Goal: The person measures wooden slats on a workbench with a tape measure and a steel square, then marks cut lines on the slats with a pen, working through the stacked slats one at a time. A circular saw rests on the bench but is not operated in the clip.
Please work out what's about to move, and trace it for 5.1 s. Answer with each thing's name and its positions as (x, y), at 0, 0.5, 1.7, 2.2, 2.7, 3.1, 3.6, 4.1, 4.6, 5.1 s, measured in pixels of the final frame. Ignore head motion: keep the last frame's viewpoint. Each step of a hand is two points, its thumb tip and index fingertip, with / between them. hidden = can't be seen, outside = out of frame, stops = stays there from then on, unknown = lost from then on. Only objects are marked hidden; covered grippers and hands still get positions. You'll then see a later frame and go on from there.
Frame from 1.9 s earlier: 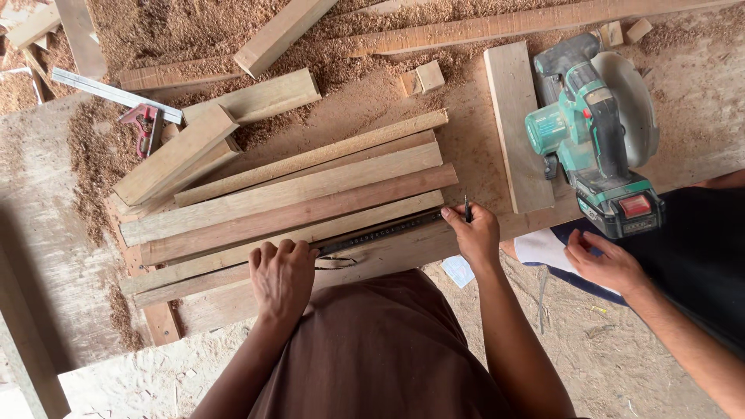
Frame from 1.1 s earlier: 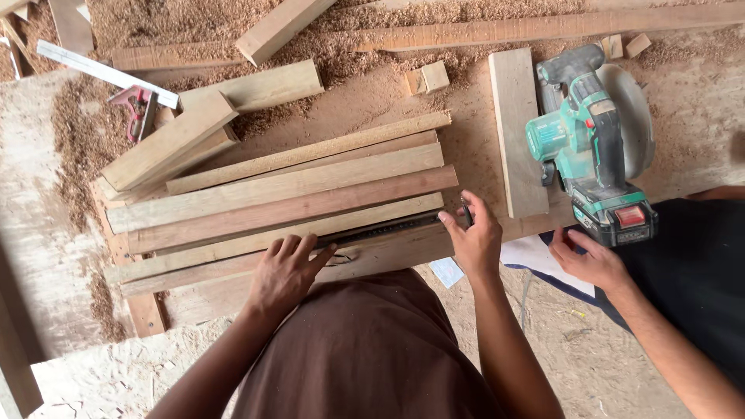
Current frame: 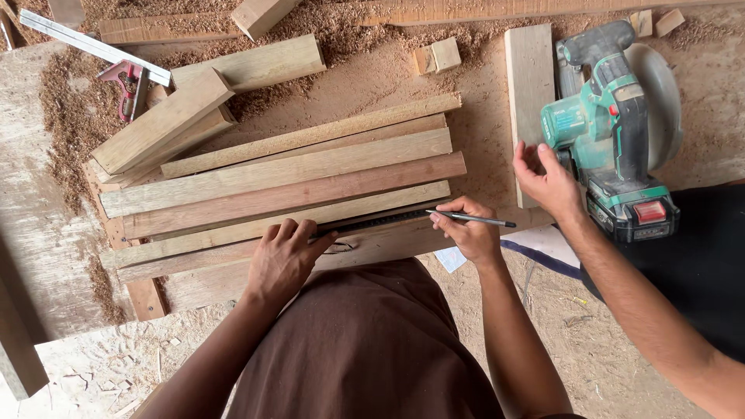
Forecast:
ballpoint pen: (470, 218) (466, 207) stops
left hand: (307, 249)/(334, 231) (306, 250)/(335, 232) (312, 249)/(336, 233) (312, 249)/(336, 233) (310, 249)/(338, 228) (313, 243)/(342, 226) (314, 244)/(344, 226) (322, 241)/(344, 226) stops

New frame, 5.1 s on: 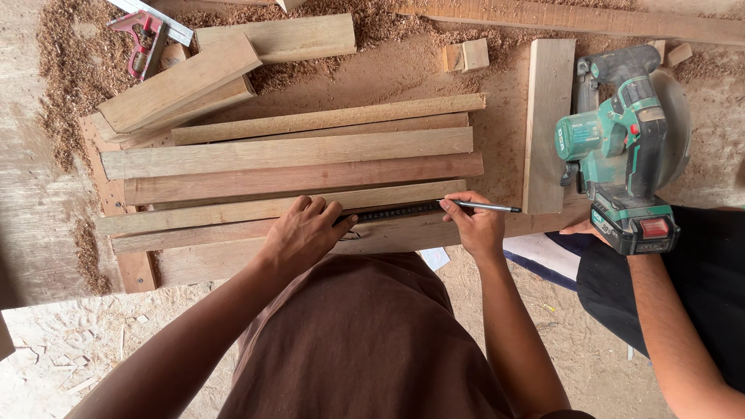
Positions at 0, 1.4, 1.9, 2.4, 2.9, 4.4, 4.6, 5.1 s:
tape measure with black blade: (372, 215) (374, 221) (378, 222) (298, 151) (313, 160) (328, 207) (347, 205) (314, 153)
ballpoint pen: (480, 206) (481, 205) (510, 206) (473, 207) (458, 206) (524, 45) (519, 62) (481, 162)
pair of pale wooden slats: (279, 218) (279, 218) (279, 218) (279, 218) (286, 216) outside outside outside
left hand: (334, 230)/(354, 215) (331, 240)/(355, 225) (333, 243)/(355, 227) (275, 211)/(282, 190) (280, 214)/(289, 193) (274, 243)/(299, 224) (291, 238)/(314, 217) (257, 210)/(268, 199)
right hand: (443, 202)/(445, 201) (441, 200)/(444, 200) (481, 192)/(473, 191) (454, 185)/(480, 177) (438, 190)/(474, 180) (505, 37)/(541, 15) (502, 52)/(535, 29) (467, 142)/(491, 144)

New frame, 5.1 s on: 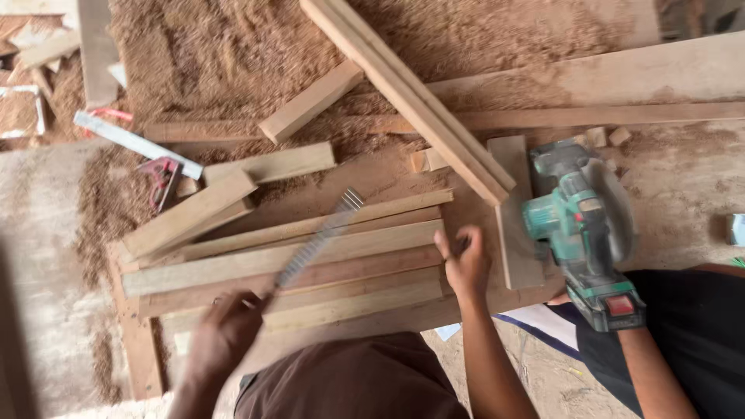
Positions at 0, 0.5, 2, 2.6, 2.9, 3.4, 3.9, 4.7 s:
tape measure with black blade: (305, 254) (194, 251) (363, 273) stops
ballpoint pen: (459, 246) (460, 265) (456, 280) (494, 281) (469, 269) (464, 264) stops
left hand: (255, 312)/(265, 301) (194, 324)/(192, 304) (323, 286)/(344, 275) stops
right hand: (443, 228)/(465, 228) (433, 256)/(451, 252) (440, 260)/(450, 255) (459, 255)/(457, 253) (434, 265)/(434, 262) (431, 264)/(434, 266) stops

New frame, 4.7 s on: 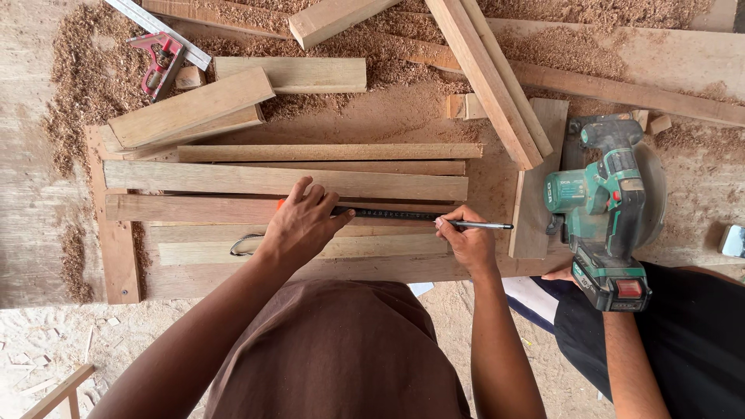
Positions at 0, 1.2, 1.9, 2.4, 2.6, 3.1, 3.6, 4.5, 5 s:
ballpoint pen: (474, 225) (475, 208) (476, 208) (476, 208) (476, 207) (475, 207) (513, 210) (479, 237) (472, 228)
right hand: (437, 220)/(442, 224) (439, 205)/(444, 212) (439, 205)/(443, 211) (439, 204)/(444, 211) (438, 204)/(443, 210) (438, 204)/(444, 211) (473, 195)/(474, 200) (459, 208)/(465, 201) (440, 219)/(444, 215)

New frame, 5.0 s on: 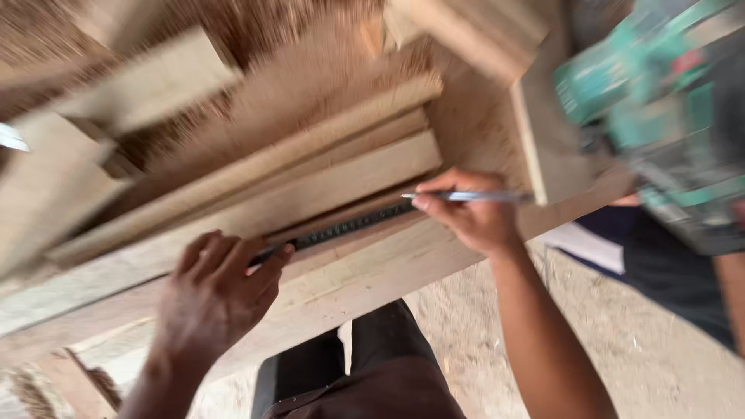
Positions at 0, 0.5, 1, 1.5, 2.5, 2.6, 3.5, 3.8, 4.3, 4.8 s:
tape measure with black blade: (317, 237) (318, 236) (325, 236) (318, 240) (318, 240) (318, 240) (290, 221) (274, 216) stops
ballpoint pen: (468, 196) (480, 193) (488, 196) (483, 196) (484, 198) (486, 198) (477, 204) (457, 194) (475, 199) (479, 195)
left hand: (270, 275)/(286, 251) (267, 271)/(272, 257) (265, 271)/(265, 264) (268, 275)/(271, 264) (266, 270)/(270, 260) (264, 268)/(266, 260) (248, 276)/(243, 262) (240, 275)/(234, 264) (245, 270)/(242, 262) (245, 268)/(241, 264)
right hand: (419, 201)/(424, 193) (421, 193)/(426, 193) (427, 198)/(430, 198) (427, 194)/(433, 194) (429, 192)/(434, 195) (433, 190)/(437, 194) (435, 183)/(466, 156) (421, 187)/(444, 162) (431, 192)/(432, 195) (439, 187)/(442, 190)

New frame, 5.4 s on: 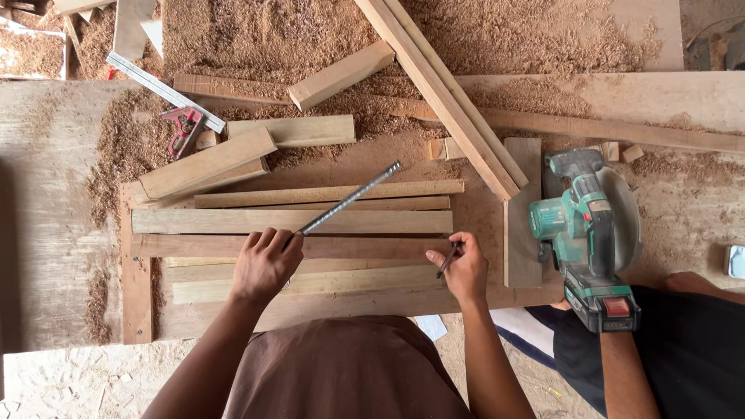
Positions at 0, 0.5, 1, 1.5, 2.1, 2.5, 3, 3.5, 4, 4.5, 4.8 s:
tape measure with black blade: (328, 214) (369, 237) (383, 254) (366, 252) (365, 246) (357, 241) (348, 239) (363, 245) (374, 248) stops
ballpoint pen: (448, 258) (444, 260) (447, 276) (448, 271) (463, 254) (472, 241) (461, 267) (471, 262) stops
reddish wooden slat: (293, 247) (288, 258) (289, 261) (284, 263) (287, 249) (289, 244) (287, 247) (288, 254) stops
left hand: (297, 248)/(299, 236) (323, 261)/(330, 248) (339, 267)/(344, 264) (328, 271)/(330, 266) (325, 270)/(327, 264) (320, 266)/(323, 259) (304, 251)/(311, 248) (321, 265)/(328, 256) (333, 259)/(351, 248) stops
right hand: (429, 253)/(452, 241) (441, 257)/(449, 242) (436, 264)/(450, 249) (438, 261)/(452, 247) (441, 241)/(452, 254) (455, 231)/(452, 246) (442, 243)/(447, 243) (452, 237)/(448, 237) stops

